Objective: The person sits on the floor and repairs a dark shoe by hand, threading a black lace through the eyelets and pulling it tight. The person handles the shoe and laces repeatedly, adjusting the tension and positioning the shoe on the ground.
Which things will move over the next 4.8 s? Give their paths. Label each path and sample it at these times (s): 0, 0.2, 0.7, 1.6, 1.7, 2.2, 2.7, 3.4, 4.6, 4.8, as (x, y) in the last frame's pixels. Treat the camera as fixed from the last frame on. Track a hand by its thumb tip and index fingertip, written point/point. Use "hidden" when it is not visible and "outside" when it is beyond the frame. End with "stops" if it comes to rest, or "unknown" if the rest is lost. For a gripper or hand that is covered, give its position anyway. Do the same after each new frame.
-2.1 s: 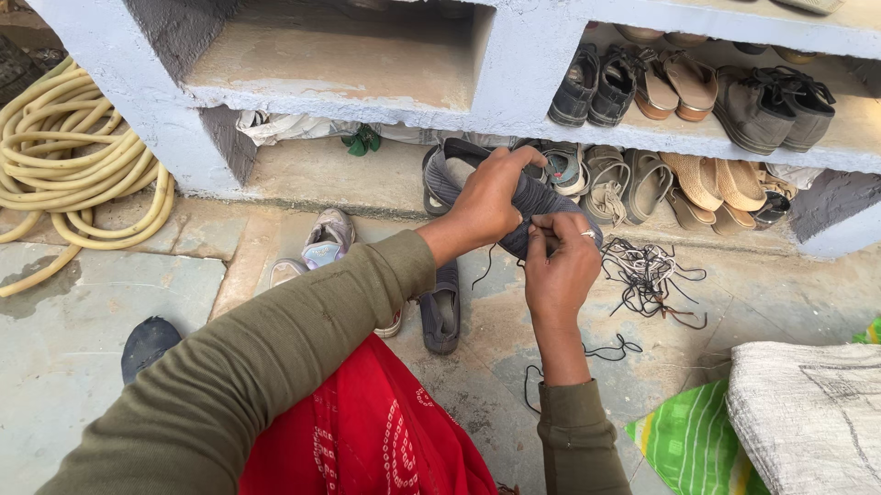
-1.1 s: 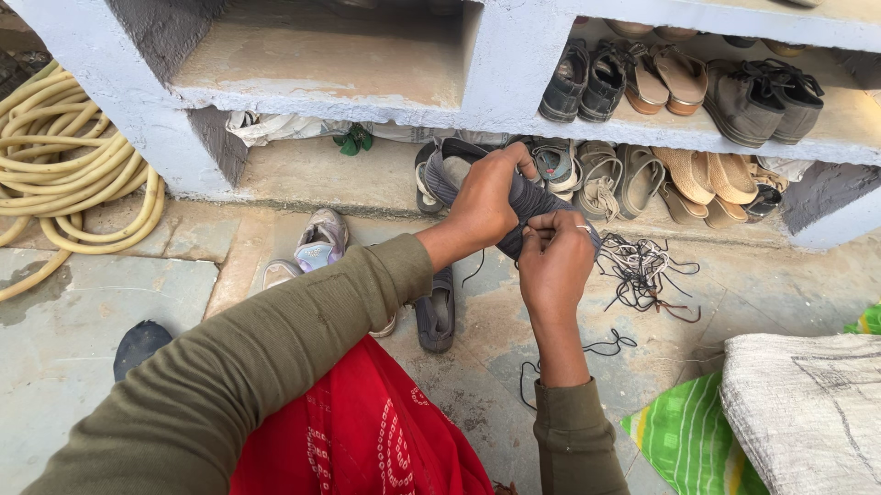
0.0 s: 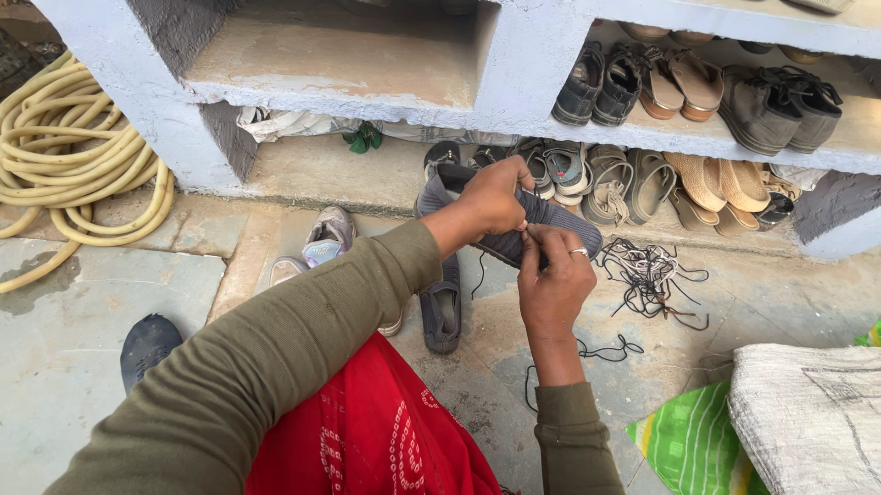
dark navy lace-up shoe: (515, 231) (511, 242) (472, 165) (523, 233) (523, 234) (527, 250) (527, 251) (529, 251) (534, 247) (520, 247)
black shoelace: (526, 227) (527, 231) (540, 223) (528, 286) (526, 291) (531, 282) (527, 291) (522, 287) (519, 278) (501, 281)
left hand: (523, 224)/(524, 187) (526, 219)/(531, 204) (458, 154)/(456, 129) (523, 193)/(524, 188) (528, 194)/(524, 186) (543, 212)/(525, 194) (544, 217)/(526, 210) (550, 217)/(535, 210) (550, 216)/(544, 212) (540, 209)/(532, 196)
right hand: (529, 234)/(533, 231) (536, 241)/(534, 241) (644, 218)/(644, 226) (553, 226)/(554, 212) (553, 229)/(555, 221) (547, 230)/(550, 233) (549, 238)/(554, 243) (554, 232)/(554, 242) (554, 231)/(569, 228) (541, 236)/(558, 228)

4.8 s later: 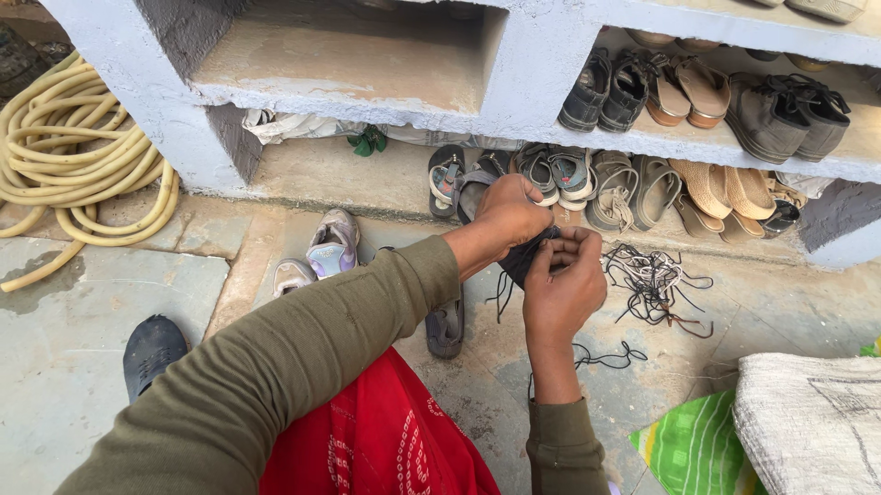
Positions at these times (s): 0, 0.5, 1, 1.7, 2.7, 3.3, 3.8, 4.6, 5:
dark navy lace-up shoe: (526, 254) (531, 258) (513, 259) (496, 254) (516, 184) (518, 174) (523, 191) (530, 231) (531, 251)
black shoelace: (507, 289) (510, 291) (535, 238) (570, 248) (544, 241) (497, 236) (528, 223) (542, 241) (549, 243)
left hand: (546, 216)/(538, 202) (553, 224)/(543, 203) (529, 222)/(527, 206) (509, 204)/(509, 210) (504, 174)/(510, 139) (496, 187)/(505, 120) (512, 198)/(510, 145) (522, 231)/(533, 177) (524, 250)/(545, 196)
right hand: (547, 244)/(565, 237) (550, 244)/(567, 232) (538, 239)/(542, 232) (689, 238)/(687, 242) (578, 219)/(580, 219) (499, 237)/(500, 236) (546, 238)/(544, 231) (557, 239)/(557, 231) (557, 243)/(558, 244)

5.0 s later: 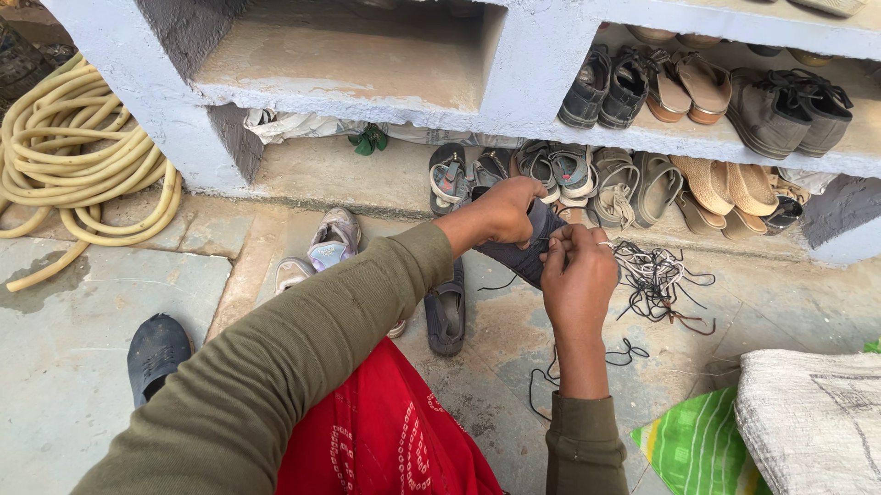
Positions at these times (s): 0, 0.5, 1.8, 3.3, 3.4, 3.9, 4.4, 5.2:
dark navy lace-up shoe: (530, 247) (530, 249) (523, 276) (527, 254) (526, 256) (509, 261) (512, 249) (529, 298)
black shoelace: (548, 239) (547, 239) (550, 249) (565, 221) (565, 217) (542, 221) (528, 224) (539, 334)
left hand: (523, 247)/(544, 193) (523, 246)/(541, 193) (521, 266)/(545, 228) (532, 239)/(551, 199) (535, 234)/(555, 200) (523, 222)/(529, 203) (521, 206)/(518, 200) (515, 307)/(507, 290)
right hand: (556, 239)/(557, 240) (555, 243)/(555, 239) (547, 255)/(552, 256) (553, 247)/(553, 241) (556, 246)/(560, 237) (524, 249)/(531, 241) (545, 233)/(545, 235) (581, 322)/(578, 317)

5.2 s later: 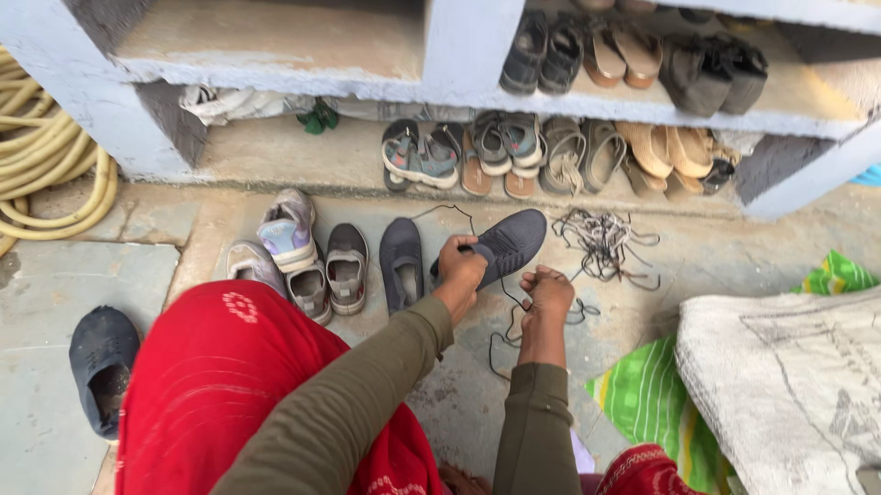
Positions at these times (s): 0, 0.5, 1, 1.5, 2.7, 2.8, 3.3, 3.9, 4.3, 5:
dark navy lace-up shoe: (496, 250) (501, 319) (501, 319) (501, 319) (501, 321) (500, 326) (494, 325) (477, 326) stops
black shoelace: (507, 285) (505, 316) (516, 312) (503, 304) (523, 287) (516, 272) (512, 264) (509, 285) (501, 286) (499, 278)
left hand: (483, 260)/(475, 244) (479, 317)/(476, 317) (495, 277)/(497, 270) (467, 201)/(466, 192) (517, 306)/(515, 288) (527, 293)/(519, 287) (520, 268)/(513, 283) (466, 248)/(474, 261) (479, 248)/(486, 261) (487, 252)/(493, 266)
right hand: (546, 270)/(543, 265) (549, 296)/(546, 293) (558, 280)/(556, 278) (554, 279)/(552, 280) (525, 239)/(524, 234) (508, 242)/(508, 237) (503, 292)/(500, 289) (544, 277)/(538, 274) (539, 284)/(561, 271) (496, 318)/(497, 310)

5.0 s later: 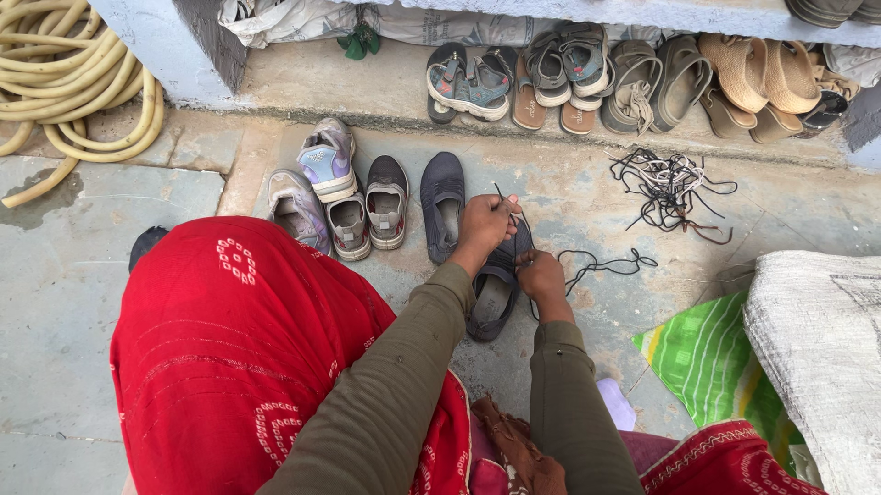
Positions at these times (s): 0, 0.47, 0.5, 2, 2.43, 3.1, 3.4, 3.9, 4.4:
dark navy lace-up shoe: (498, 278) (498, 278) (498, 278) (494, 263) (484, 255) stops
black shoelace: (524, 228) (524, 229) (525, 228) (505, 241) (499, 241) (492, 239) (500, 244) (492, 245) (493, 247)
left hand: (513, 198)/(518, 213) (514, 197)/(518, 213) (514, 197)/(518, 213) (495, 250)/(488, 241) (466, 229)/(466, 223) (466, 232)/(463, 231) (462, 236)/(455, 226) (454, 229)/(449, 222) (466, 227)/(455, 218)
right hand: (518, 271)/(519, 264) (520, 265)/(523, 266) (520, 261)/(523, 264) (503, 243)/(505, 246) (512, 240)/(515, 240) (517, 225)/(513, 223) (529, 228)/(524, 229) (503, 249)/(507, 250) (505, 255)/(507, 252)

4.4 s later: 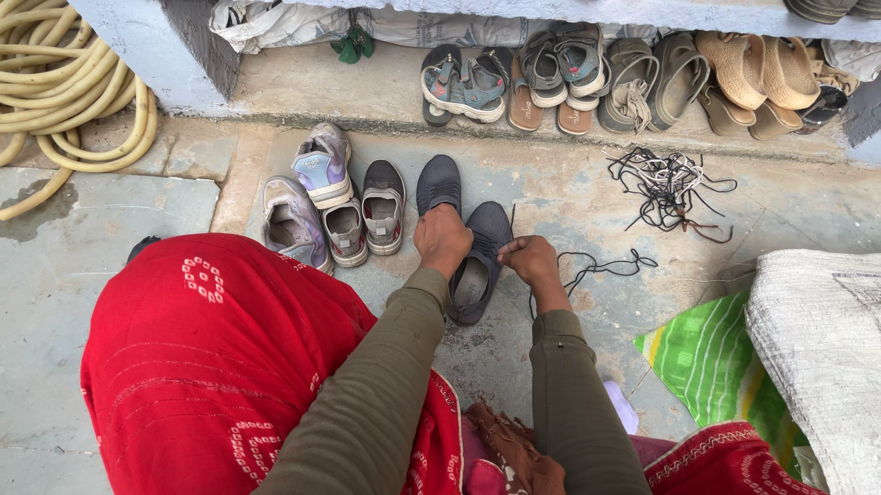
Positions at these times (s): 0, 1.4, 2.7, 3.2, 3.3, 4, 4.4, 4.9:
left hand: (462, 232)/(452, 224) (462, 252)/(456, 243) (452, 242)/(451, 237) (483, 249)/(469, 241) (485, 245)/(469, 242) (479, 254)/(484, 219) (476, 258)/(483, 249) (472, 244)/(470, 240)
right hand: (503, 259)/(505, 255) (490, 263)/(503, 284) (498, 266)/(506, 272) (484, 250)/(483, 253) (484, 251)/(482, 254) (489, 249)/(487, 255) stops

